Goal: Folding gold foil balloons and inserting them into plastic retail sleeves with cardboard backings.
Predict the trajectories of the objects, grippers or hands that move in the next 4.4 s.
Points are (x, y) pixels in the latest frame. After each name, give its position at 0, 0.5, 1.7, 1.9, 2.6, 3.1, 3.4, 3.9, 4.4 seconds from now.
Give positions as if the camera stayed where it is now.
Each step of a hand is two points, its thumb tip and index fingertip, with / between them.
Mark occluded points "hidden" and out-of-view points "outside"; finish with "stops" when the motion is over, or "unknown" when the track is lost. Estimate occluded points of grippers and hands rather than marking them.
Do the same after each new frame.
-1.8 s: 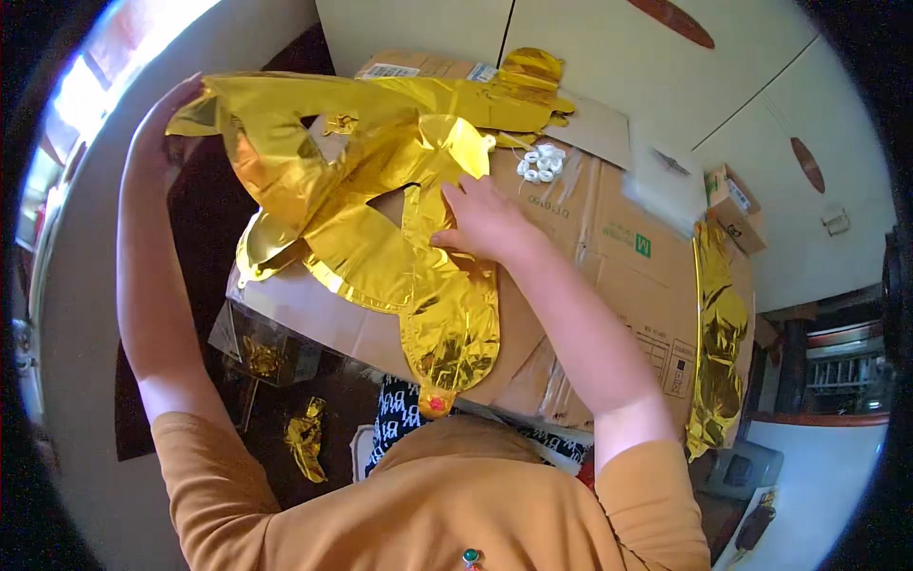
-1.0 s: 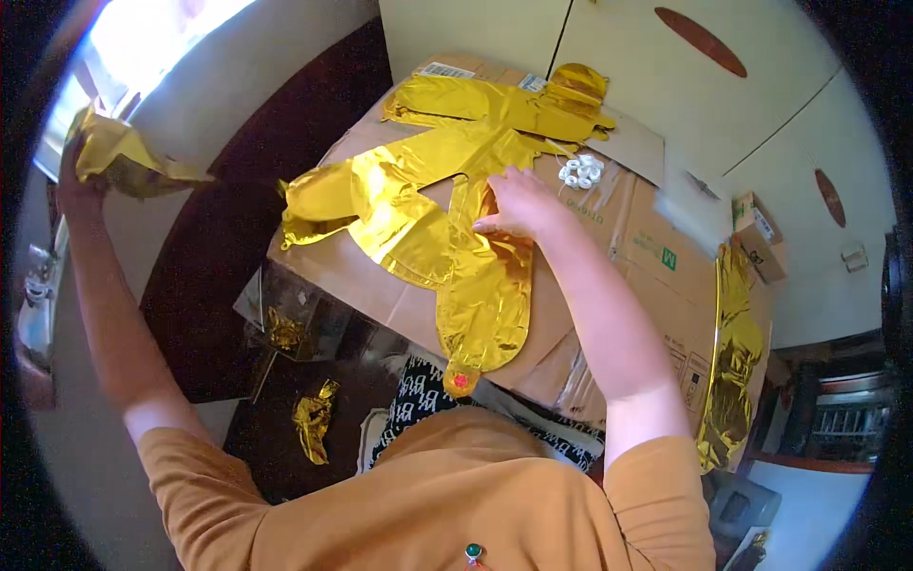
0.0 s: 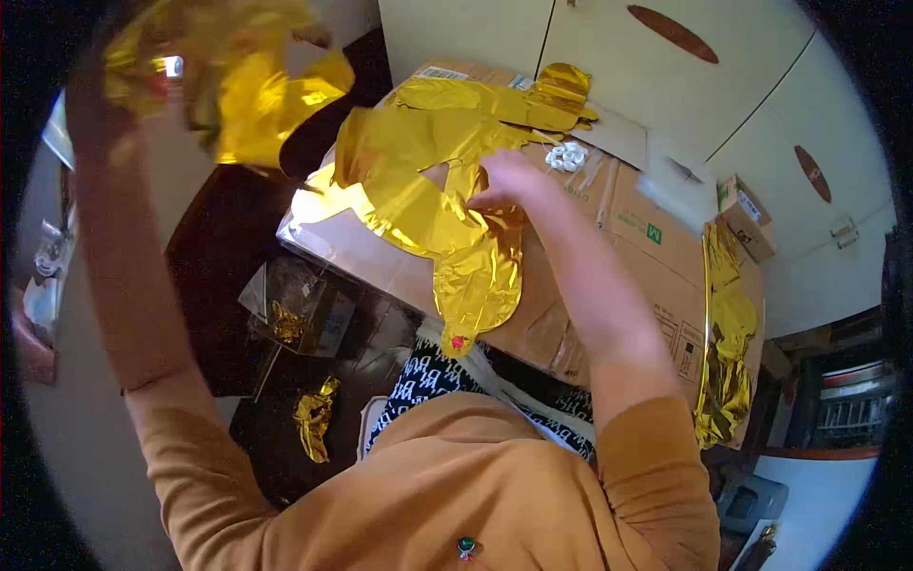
gold foil letter A balloon: (242, 79) (548, 248) (639, 304) (573, 249) stops
gold foil letter B balloon: (728, 335) (728, 335) (704, 310) (705, 310) (795, 439) (854, 405) (698, 314) (667, 277) (660, 268)
left hand: outside (629, 389)/(633, 353) (625, 260)/(631, 245) (685, 253)/(688, 245) (712, 346)/(725, 322) (728, 356)/(736, 325) (684, 226)/(687, 248) (655, 211)/(662, 209) (595, 317)/(594, 284)
right hand: (470, 204)/(481, 164) (625, 288)/(618, 284) (701, 252)/(709, 261) (714, 255)/(714, 259) (846, 447)/(848, 426) unknown

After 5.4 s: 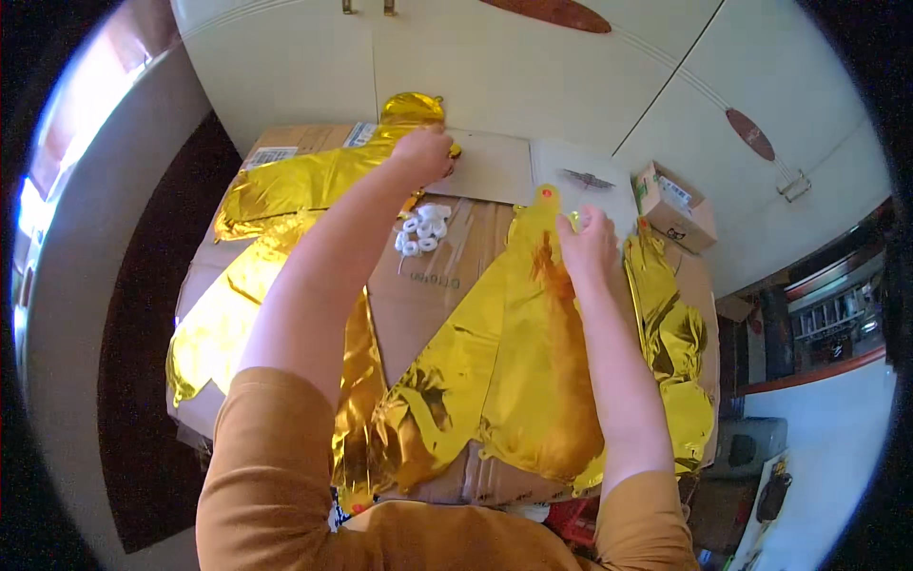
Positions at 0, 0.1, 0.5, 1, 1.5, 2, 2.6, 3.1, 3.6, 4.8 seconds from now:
long gold foil letter balloon: (314, 181) (314, 181) (323, 176) (322, 179) (320, 179) (314, 179) (143, 124) (181, 162) (681, 371) (545, 358)
left hand: (452, 160)/(441, 152) (442, 163)/(434, 157) (435, 145)/(429, 144) (439, 156)/(436, 158) (436, 140)/(423, 142) (417, 121)/(401, 104) (142, 71)/(148, 51) (143, 63)/outside (546, 330)/(557, 240) (503, 312)/(506, 289)
right hand: (565, 214)/(584, 211) (564, 207)/(582, 192) (472, 157)/(470, 150) (465, 162)/(459, 151) (459, 158)/(453, 148) (424, 173)/(429, 164) (424, 181)/(428, 167) (377, 115)/outside (808, 267)/(796, 245) (574, 452)/(574, 446)

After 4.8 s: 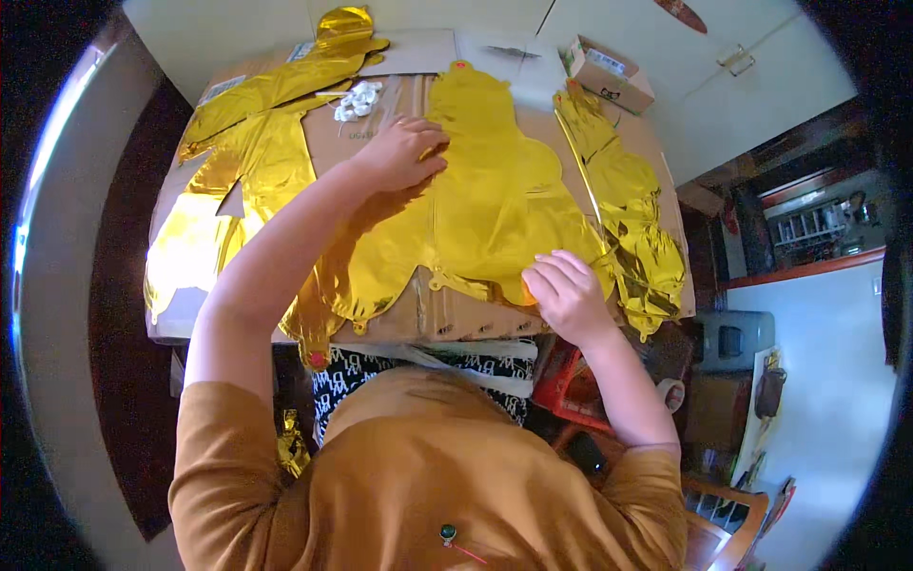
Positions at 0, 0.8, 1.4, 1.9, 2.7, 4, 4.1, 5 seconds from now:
long gold foil letter balloon: (482, 186) (481, 191) (477, 197) (480, 203) (480, 213) (477, 216) (476, 216) (475, 195)
left hand: (441, 161)/(442, 143) (447, 200)/(458, 165) (440, 232)/(453, 186) (452, 238)/(467, 195) (451, 250)/(467, 211) (441, 248)/(466, 211) (440, 248)/(466, 212) (506, 258)/(526, 236)
right hand: (533, 284)/(531, 275) (520, 300)/(514, 288) (522, 304)/(521, 295) (523, 312)/(522, 298) (565, 279)/(582, 254) (515, 274)/(513, 246) (513, 275)/(511, 247) (510, 282)/(509, 252)

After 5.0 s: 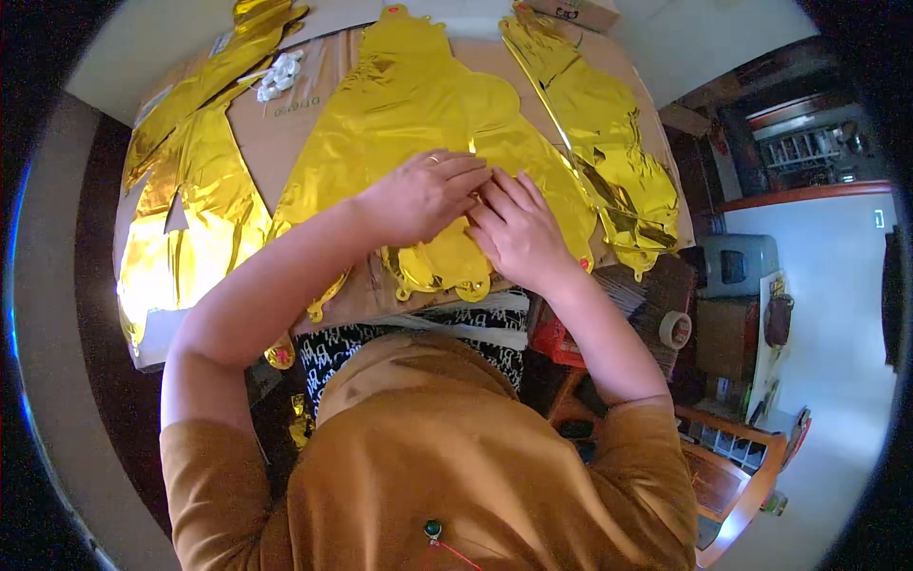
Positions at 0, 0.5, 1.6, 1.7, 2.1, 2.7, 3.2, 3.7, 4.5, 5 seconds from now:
gold foil letter A balloon: (335, 178) (335, 178) (335, 178) (335, 178) (335, 178) (335, 178) (335, 178) (335, 178) (335, 178) (496, 184)
gold foil letter B balloon: (489, 111) (489, 111) (460, 124) (458, 123) (446, 119) (445, 128) (446, 149) (445, 143) hidden hidden
long gold foil letter balloon: (425, 143) (424, 140) (428, 167) stops
left hand: (465, 206)/(484, 178) (462, 203)/(484, 169) (413, 148)/(417, 112) (414, 147)/(418, 111) (409, 129)/(412, 94) (440, 91)/(454, 71) (344, 235)/(324, 176) unknown
right hand: (475, 231)/(468, 198) (497, 318)/(484, 277) (462, 98)/(458, 88) (486, 98)/(480, 78) (464, 131)/(457, 103) (466, 134)/(459, 106) (478, 155)/(468, 123) (471, 142)/(462, 112) (469, 141)/(460, 111) (595, 280)/(592, 295)

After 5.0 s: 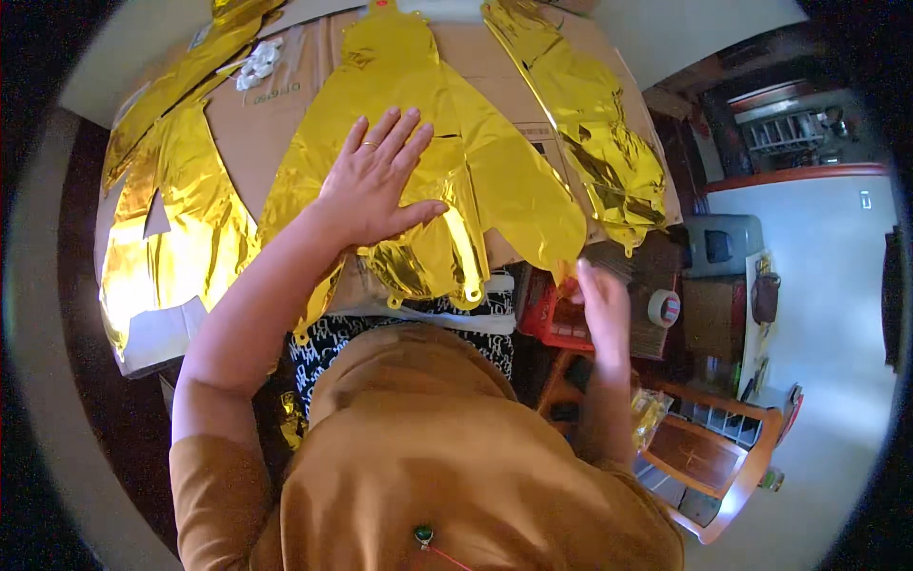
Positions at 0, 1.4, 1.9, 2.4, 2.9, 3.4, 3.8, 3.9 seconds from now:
gold foil letter A balloon: (478, 164) (394, 205) (391, 188) (371, 195) (343, 206) (334, 212) (342, 197) (340, 207)
left hand: (437, 205)/(422, 125) (390, 170)/(414, 118) (432, 109)/(445, 73) (443, 108)/(448, 70) (325, 295)/(341, 308) (344, 307)/(343, 304) (289, 303)/(243, 252) (279, 309)/(258, 260)
right hand: (582, 258)/(579, 274) (451, 172)/(451, 127) (445, 196)/(455, 134) (432, 208)/(443, 142) (419, 223)/(427, 153) stops

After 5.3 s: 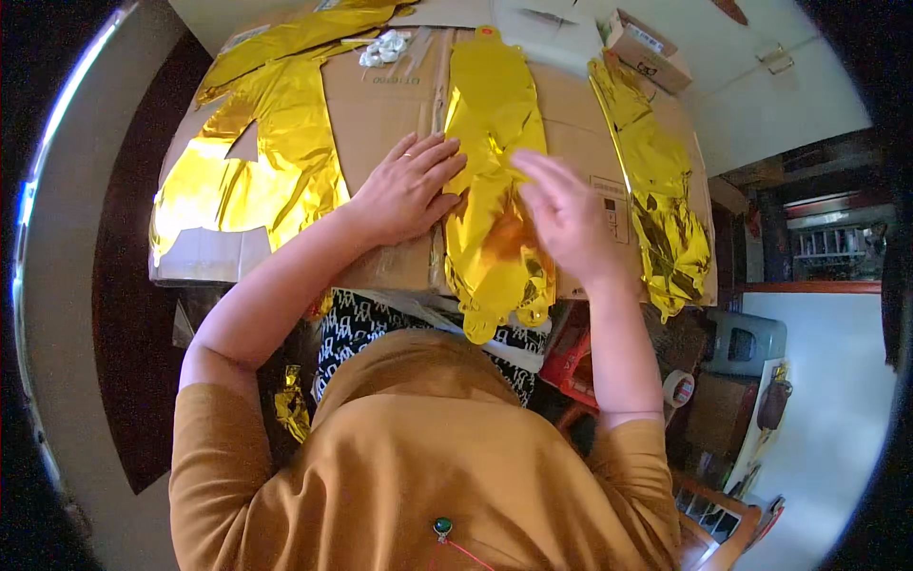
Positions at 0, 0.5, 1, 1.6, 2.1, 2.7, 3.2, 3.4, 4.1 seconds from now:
gold foil letter A balloon: (492, 200) (495, 191) (497, 189) (499, 182) (503, 180) (505, 189) stops
long gold foil letter balloon: (492, 128) (494, 136) (498, 142) (498, 126) (505, 132) (510, 140) (514, 141) (514, 145) (511, 151)
left hand: (452, 197)/(460, 156) (438, 193)/(451, 143) (437, 194)/(448, 144) (446, 138)/(455, 98) (457, 130)/(461, 91) (464, 161)/(472, 119) (468, 163)/(478, 118) stops
right hand: (522, 192)/(515, 166) (467, 256)/(457, 219) (441, 281)/(440, 236) (441, 276)/(444, 230) (442, 275)/(450, 229) (445, 269)/(443, 225) (443, 270)/(444, 223) (450, 257)/(464, 202) (455, 276)/(466, 224)

